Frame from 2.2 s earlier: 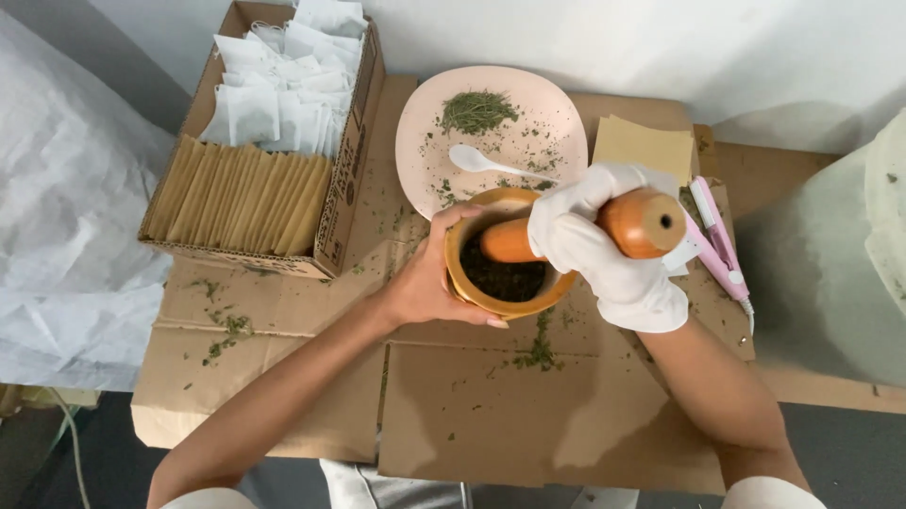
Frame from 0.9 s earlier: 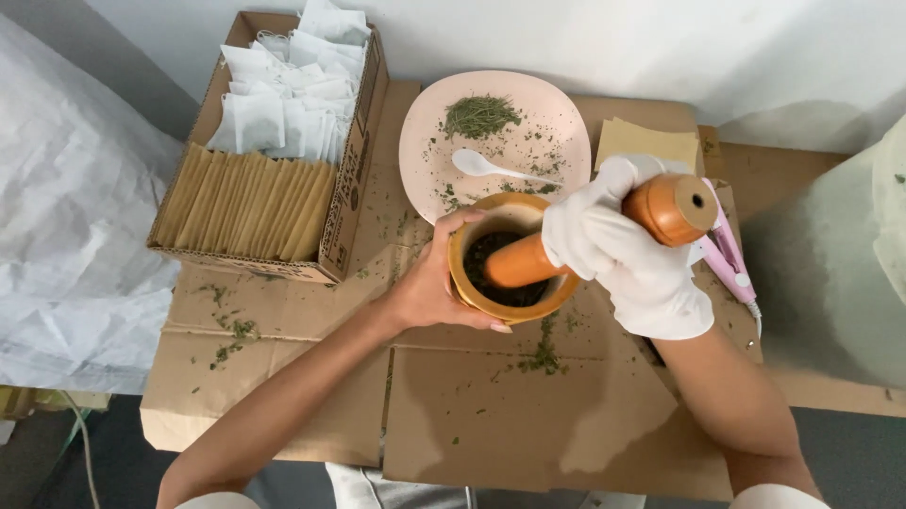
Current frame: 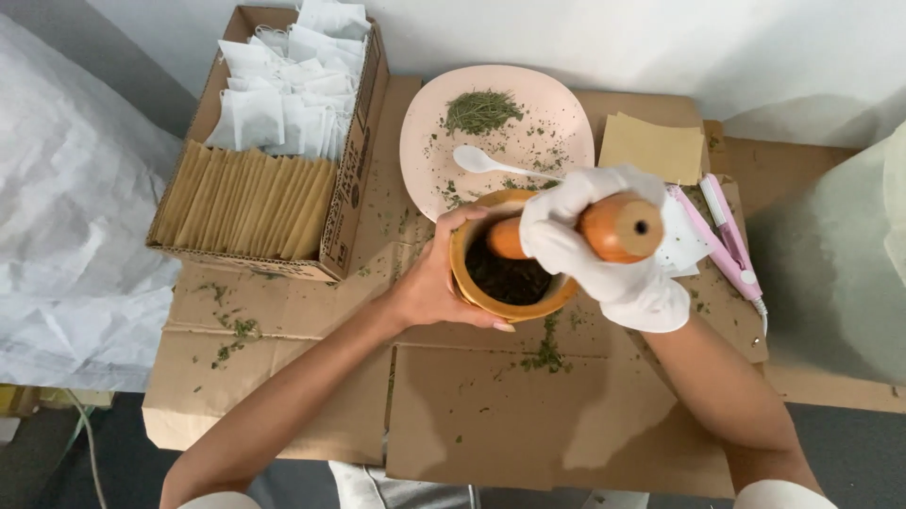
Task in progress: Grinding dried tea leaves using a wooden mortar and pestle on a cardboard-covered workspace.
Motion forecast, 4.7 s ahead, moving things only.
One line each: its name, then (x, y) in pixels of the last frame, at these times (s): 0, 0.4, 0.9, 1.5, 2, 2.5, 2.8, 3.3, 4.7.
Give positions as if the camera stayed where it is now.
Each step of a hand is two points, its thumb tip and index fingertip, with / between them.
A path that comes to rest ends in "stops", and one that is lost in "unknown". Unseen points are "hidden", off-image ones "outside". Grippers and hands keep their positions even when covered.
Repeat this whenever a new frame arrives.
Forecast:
wooden pestle: (571, 233) (562, 231) (596, 229) (587, 231) (551, 232) (538, 244) (540, 257) (567, 262) (562, 239)
right hand: (519, 236)/(545, 240) (534, 217)/(552, 225) (569, 203)/(584, 217) (538, 218)/(562, 225) (527, 227)/(561, 238) (493, 255)/(519, 261) (488, 271)/(514, 267) (510, 267)/(532, 270) (526, 232)/(541, 232)

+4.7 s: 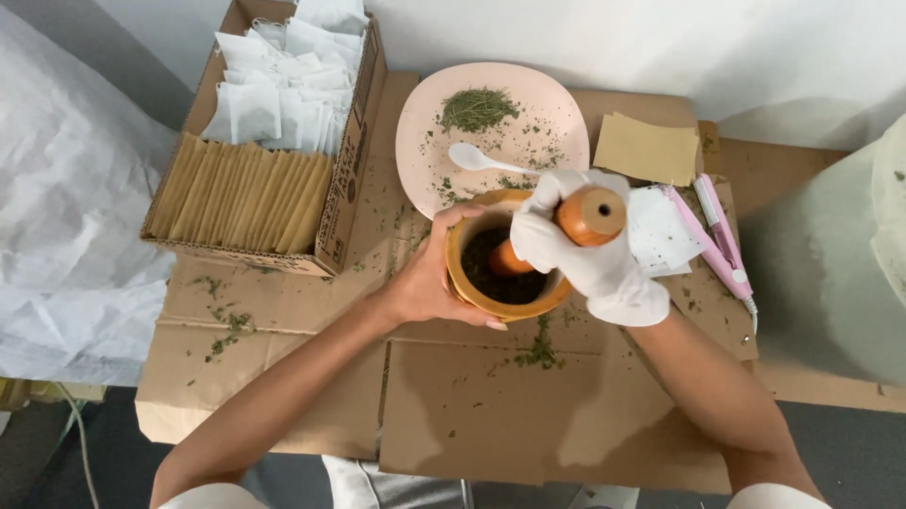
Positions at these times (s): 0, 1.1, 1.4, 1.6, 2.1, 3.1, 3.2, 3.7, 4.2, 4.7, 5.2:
wooden pestle: (555, 236) (541, 239) (530, 223) (554, 236) (559, 223) (523, 226) (520, 228) (577, 226) (566, 234) (574, 233) (534, 252)
right hand: (519, 229)/(535, 229) (499, 215)/(526, 235) (487, 201)/(510, 220) (497, 210)/(526, 235) (509, 204)/(529, 227) (471, 198)/(504, 217) (463, 215)/(498, 240) (514, 238)/(526, 240) (541, 216)/(554, 221) (533, 211)/(557, 223) (517, 226)/(546, 240)

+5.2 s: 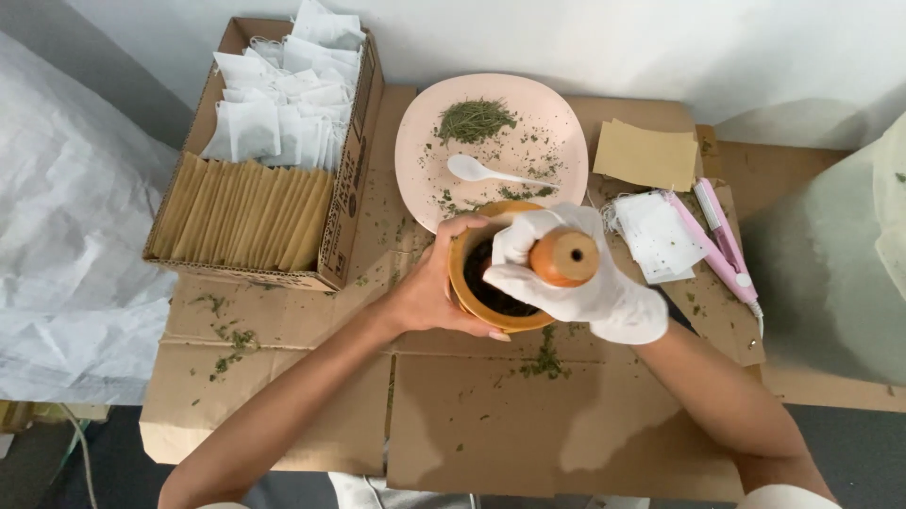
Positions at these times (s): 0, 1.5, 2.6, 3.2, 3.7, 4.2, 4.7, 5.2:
wooden pestle: (537, 262) (604, 245) (539, 251) (552, 238) (591, 249) (560, 262) (553, 258) (557, 253)
right hand: (519, 236)/(548, 250) (576, 238)/(585, 231) (494, 257)/(518, 248) (510, 240)/(534, 244) (530, 257)/(552, 256) (558, 246)/(593, 251) (500, 261)/(522, 251) (504, 250)/(523, 241)

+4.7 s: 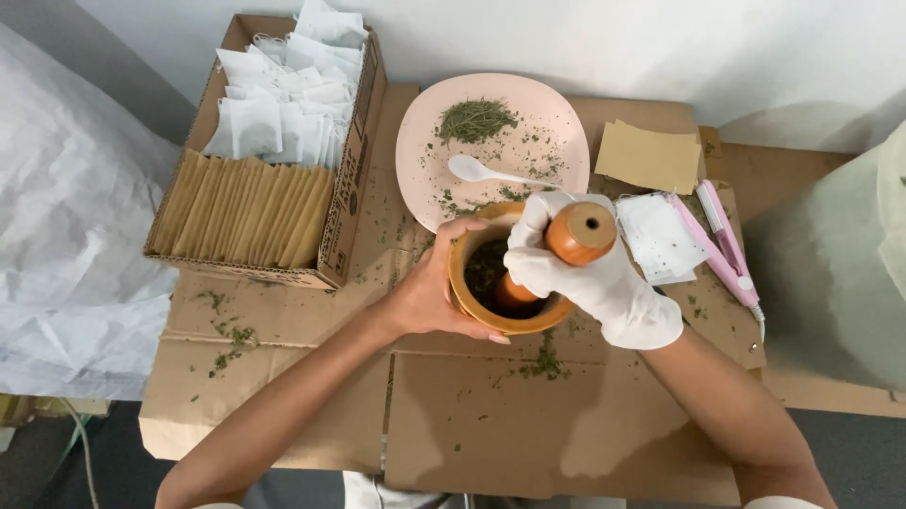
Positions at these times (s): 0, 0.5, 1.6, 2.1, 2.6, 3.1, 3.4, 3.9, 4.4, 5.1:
wooden pestle: (553, 259) (558, 254) (566, 269) (563, 275) (563, 274) (562, 274) (561, 274) (591, 241) (595, 233) (608, 245)
right hand: (500, 261)/(522, 252) (504, 250)/(523, 242) (518, 286)/(540, 275) (514, 289)/(531, 279) (520, 291)/(530, 275) (516, 288)/(533, 282) (551, 254)/(552, 263) (532, 236)/(560, 246) (564, 231)/(594, 252) (563, 254)/(591, 250)

